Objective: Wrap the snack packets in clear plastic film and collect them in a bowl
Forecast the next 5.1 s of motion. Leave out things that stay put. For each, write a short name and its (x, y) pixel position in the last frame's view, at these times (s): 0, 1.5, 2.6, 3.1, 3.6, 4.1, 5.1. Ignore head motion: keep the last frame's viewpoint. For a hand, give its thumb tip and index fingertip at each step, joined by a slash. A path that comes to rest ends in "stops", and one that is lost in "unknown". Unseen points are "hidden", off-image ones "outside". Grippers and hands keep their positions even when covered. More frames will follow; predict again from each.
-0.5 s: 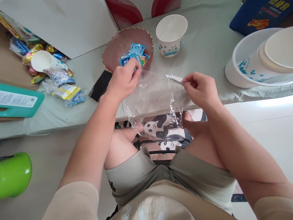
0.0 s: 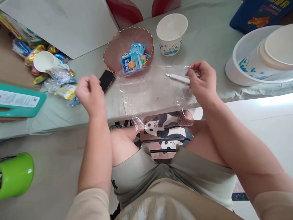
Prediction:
clear plastic film: (153, 95) (149, 98) (148, 81) (150, 93) (144, 99) (137, 114) (146, 95)
right hand: (183, 69)/(186, 71) (183, 72)/(185, 73) (195, 71)/(203, 54) (182, 81)/(180, 71) (169, 86)/(167, 80) (136, 109)/(132, 93) (155, 84)/(165, 88)

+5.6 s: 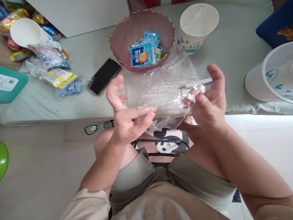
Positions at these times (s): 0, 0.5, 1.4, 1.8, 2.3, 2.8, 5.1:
clear plastic film: (168, 93) (166, 102) (165, 99) (162, 91) (163, 102) (163, 111) hidden
left hand: (154, 116)/(153, 111) (152, 118)/(152, 93) (134, 83)/(139, 87) (154, 92)/(147, 94) (142, 94)/(143, 100) (149, 106)/(154, 99) (26, 92)/(45, 103)

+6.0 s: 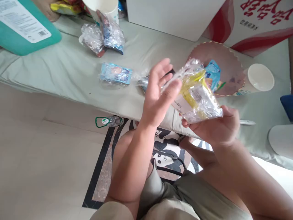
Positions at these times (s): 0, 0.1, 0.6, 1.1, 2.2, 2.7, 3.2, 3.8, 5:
clear plastic film: (195, 93) (200, 102) (207, 112) (205, 110) (200, 114) (209, 110) (205, 117) (201, 126) (190, 106)
yellow snack packet: (196, 97) (201, 104) (207, 112) (205, 111) (203, 114) (212, 111) (210, 119) (207, 129) (204, 113)
white utility knife: (243, 122) (243, 122) (243, 122) (243, 122) (243, 134) (234, 133) (220, 135) (252, 117) (259, 123)
left hand: (182, 86)/(176, 65) (209, 104)/(202, 82) (224, 116)/(221, 109) (223, 119)/(218, 112) (215, 126)/(212, 124) (225, 127)/(217, 127) unknown
right hand: (217, 97)/(188, 93) (224, 111)/(194, 108) (236, 119)/(207, 113) (233, 117)/(201, 112) (247, 125)/(233, 131) (235, 129)/(225, 137) (222, 134)/(215, 142) (250, 117)/(244, 111) (229, 121)/(230, 127)

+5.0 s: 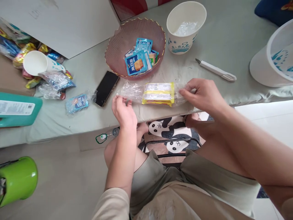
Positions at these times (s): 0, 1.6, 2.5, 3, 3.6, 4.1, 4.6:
clear plastic film: (151, 93) (151, 92) (152, 98) (153, 104) (157, 104) (155, 101) (159, 101)
yellow snack packet: (158, 94) (159, 101) (159, 101) (156, 102) (190, 116) (142, 34) (135, 43)
left hand: (118, 93)/(121, 96) (121, 87)/(122, 95) (114, 88)/(118, 93) (145, 122)/(142, 102) (143, 107)/(140, 97) (147, 104)/(141, 87) (148, 103)/(137, 85)
right hand: (179, 91)/(185, 96) (173, 57)/(174, 60) (176, 128)/(182, 133) (161, 110)/(147, 98) (194, 149)/(167, 111) (131, 54)/(125, 1) (179, 94)/(183, 85)

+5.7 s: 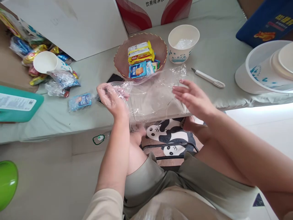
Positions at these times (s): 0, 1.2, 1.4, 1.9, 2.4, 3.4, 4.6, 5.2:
clear plastic film: (151, 95) (161, 91) (163, 91) (166, 94) (165, 95) (165, 95) (153, 98) (150, 96)
left hand: (103, 83)/(110, 87) (126, 88)/(122, 94) (126, 93)/(119, 98) (131, 97)/(130, 87) (132, 96)/(129, 97) (135, 92)/(134, 95) (125, 93)/(119, 85) (125, 95)/(120, 87)
right hand: (179, 94)/(176, 82) (193, 89)/(190, 89) (194, 88)/(196, 87) (195, 83)/(201, 82) unknown

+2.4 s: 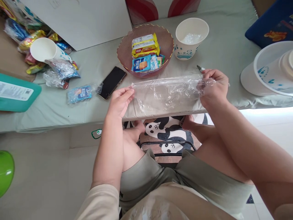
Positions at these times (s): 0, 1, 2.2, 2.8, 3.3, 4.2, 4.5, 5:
clear plastic film: (168, 92) (168, 91) (155, 94) (153, 91) (152, 90) (157, 89) (154, 91) (142, 113)
left hand: (135, 90)/(131, 92) (138, 86)/(137, 90) (127, 87)/(121, 78) (127, 90)/(122, 81) (125, 88)/(116, 77) (124, 87)/(116, 78) (124, 88)/(117, 79) (116, 88)/(114, 73)

